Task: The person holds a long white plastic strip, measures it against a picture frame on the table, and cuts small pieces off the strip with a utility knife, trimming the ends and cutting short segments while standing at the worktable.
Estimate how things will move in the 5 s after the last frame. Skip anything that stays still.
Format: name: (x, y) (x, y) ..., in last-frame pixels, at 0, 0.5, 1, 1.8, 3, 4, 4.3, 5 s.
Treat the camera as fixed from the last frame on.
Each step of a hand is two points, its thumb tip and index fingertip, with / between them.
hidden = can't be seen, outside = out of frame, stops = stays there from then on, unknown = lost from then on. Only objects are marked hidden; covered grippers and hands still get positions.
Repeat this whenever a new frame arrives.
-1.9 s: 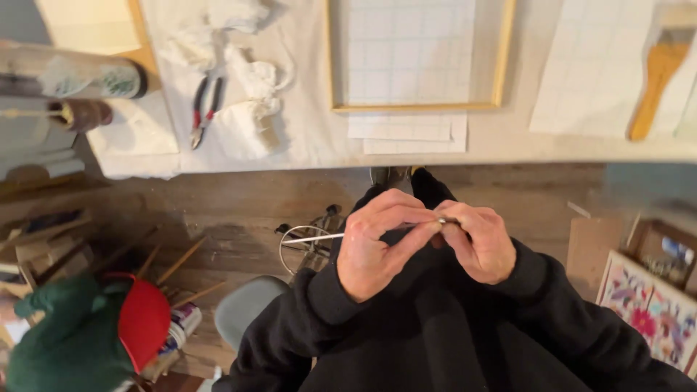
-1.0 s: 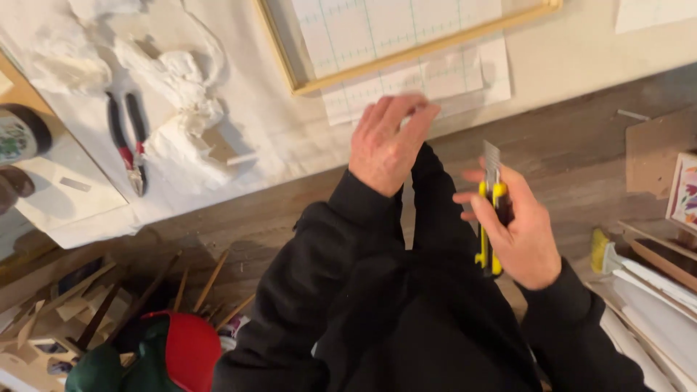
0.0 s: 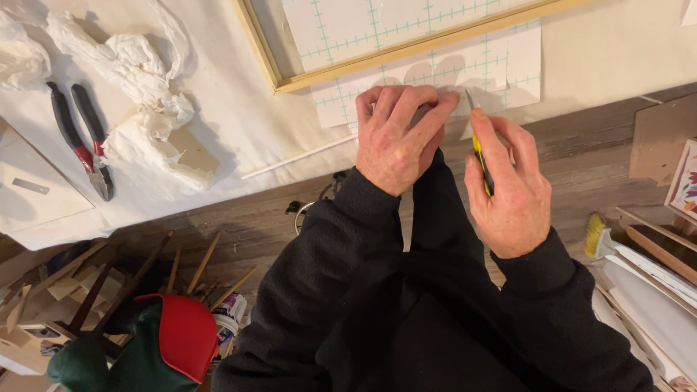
yellow and black utility knife: (481, 159) (477, 163) (479, 166) (476, 164) (470, 165) (470, 167) (469, 176) (468, 183)
left hand: (439, 119)/(456, 93) (438, 116)/(458, 92) (441, 115)/(459, 92) (434, 124)/(456, 95) (432, 131)/(450, 100) (438, 131)/(448, 113) (439, 132)/(450, 117) (440, 133)/(450, 119)
right hand: (473, 159)/(477, 112) (469, 157)/(469, 111) (468, 158)/(468, 114) (467, 159)/(469, 118) (464, 162)/(463, 118) (463, 166)/(464, 127) (461, 169)/(464, 131) (461, 171)/(463, 133)

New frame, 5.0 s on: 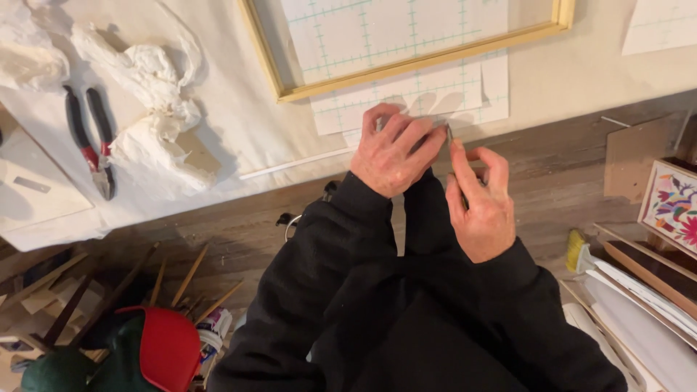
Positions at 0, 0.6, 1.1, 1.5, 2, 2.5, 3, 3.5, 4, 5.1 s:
yellow and black utility knife: (460, 187) (459, 189) (460, 183) (460, 188) (463, 183) (469, 196) (464, 185) (463, 185) (472, 194) (472, 125)
left hand: (433, 141)/(442, 127) (434, 141)/(443, 127) (432, 142)/(442, 126) (434, 142)/(443, 126) (437, 138)/(447, 124) (434, 145)/(446, 125) (436, 142)/(447, 126) (436, 142)/(447, 126) (436, 141)/(448, 126) (425, 140)/(423, 130)
right hand: (453, 176)/(454, 140) (452, 177)/(452, 142) (452, 179)/(455, 141) (451, 177)/(454, 141) (454, 177)/(456, 141) (459, 191)/(466, 154) (455, 183)/(461, 143) (454, 182)/(463, 140) (461, 183)/(463, 143) (456, 122)/(462, 97)

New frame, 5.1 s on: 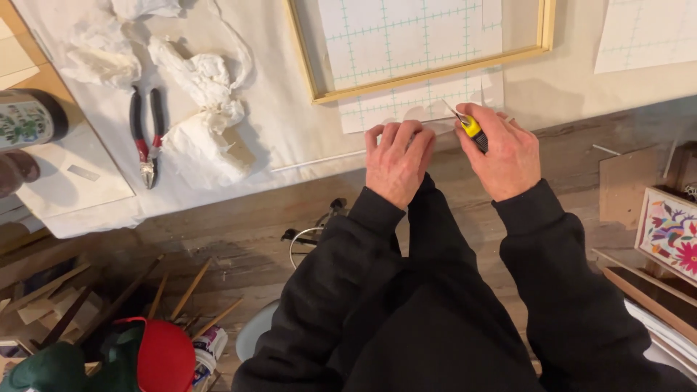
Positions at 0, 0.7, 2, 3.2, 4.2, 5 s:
long white plastic strip: (363, 152) (344, 336) (322, 289) outside outside outside
yellow and black utility knife: (473, 130) (451, 228) (403, 304) hidden hidden hidden
left hand: (432, 142)/(431, 132) (386, 372)/(393, 366) (284, 306)/(272, 298) outside outside outside
right hand: (459, 128)/(465, 106) (446, 236)/(444, 220) (362, 305)/(365, 297) outside outside outside

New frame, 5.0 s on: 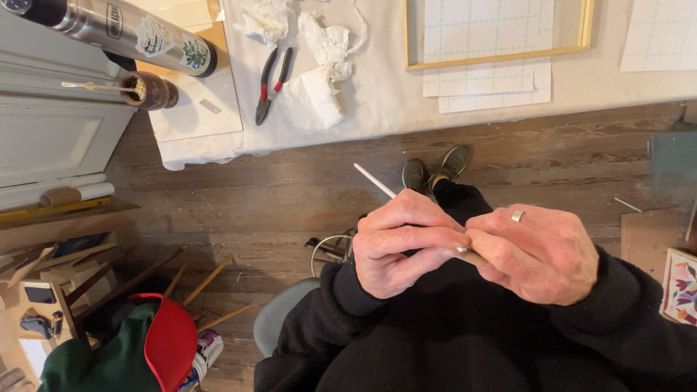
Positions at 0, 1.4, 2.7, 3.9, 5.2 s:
long white plastic strip: (403, 203) (365, 222) (465, 101) (463, 90) (453, 95)
yellow and black utility knife: hidden hidden (555, 192) (541, 126) (533, 126)
left hand: (456, 252)/(458, 239) (459, 235)/(463, 221) (529, 109)/(546, 89) (517, 106)/(539, 84) (514, 108)/(530, 90)
right hand: (471, 255)/(472, 233) (468, 236)/(471, 225) (569, 165)/(553, 155) (531, 135)/(546, 99) (526, 136)/(536, 103)

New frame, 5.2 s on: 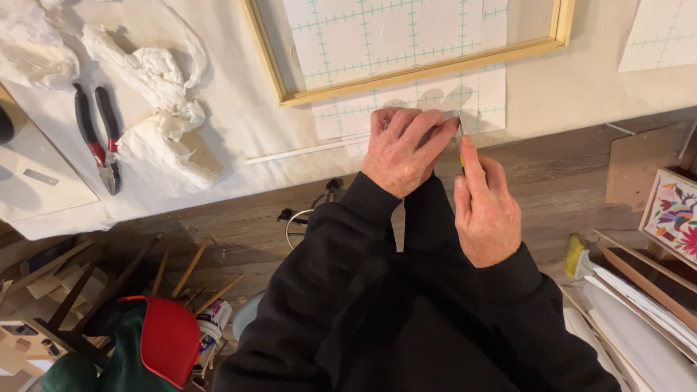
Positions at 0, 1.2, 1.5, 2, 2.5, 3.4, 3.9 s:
long white plastic strip: (352, 140) (346, 143) (352, 148) (319, 314) outside (323, 337) (370, 287)
yellow and black utility knife: (465, 169) (486, 179) (486, 129) (459, 204) (362, 221) (475, 323) (549, 248)
left hand: (440, 139)/(453, 120) (433, 140)/(445, 119) (433, 145)/(444, 132) (411, 311)/(406, 323) outside (411, 350)/(407, 338) (485, 286)/(474, 273)
right hand: (459, 179)/(465, 139) (464, 180)/(500, 140) (465, 136)/(492, 109) (437, 210)/(458, 188) (365, 237)/(364, 220) (447, 319)/(461, 307) (515, 261)/(524, 234)

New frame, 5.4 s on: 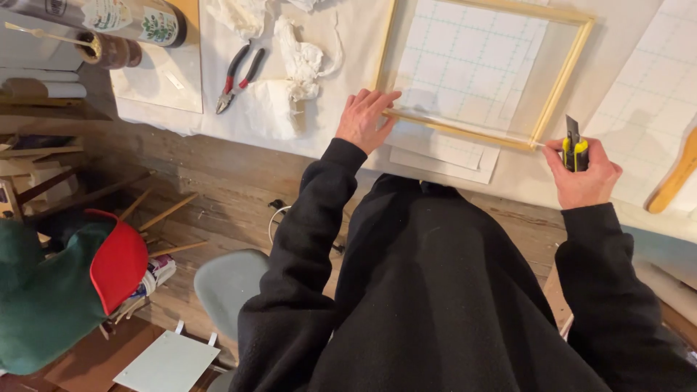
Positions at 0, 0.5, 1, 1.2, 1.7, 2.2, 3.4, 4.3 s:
yellow and black utility knife: (574, 150) (562, 148) (560, 151) (560, 152) (542, 143) (537, 142) (404, 103) (536, 144)
left hand: (390, 120)/(398, 96) (385, 122)/(392, 89) (385, 121)/(393, 89) (387, 121)/(393, 91) (386, 116)/(386, 111) stops
right hand: (548, 150)/(564, 152) (540, 147)/(554, 147) (538, 149)/(553, 148) (539, 152)/(554, 149) (525, 153)/(544, 139) (527, 152)/(542, 136) (413, 124)/(414, 102) (527, 157)/(544, 137)

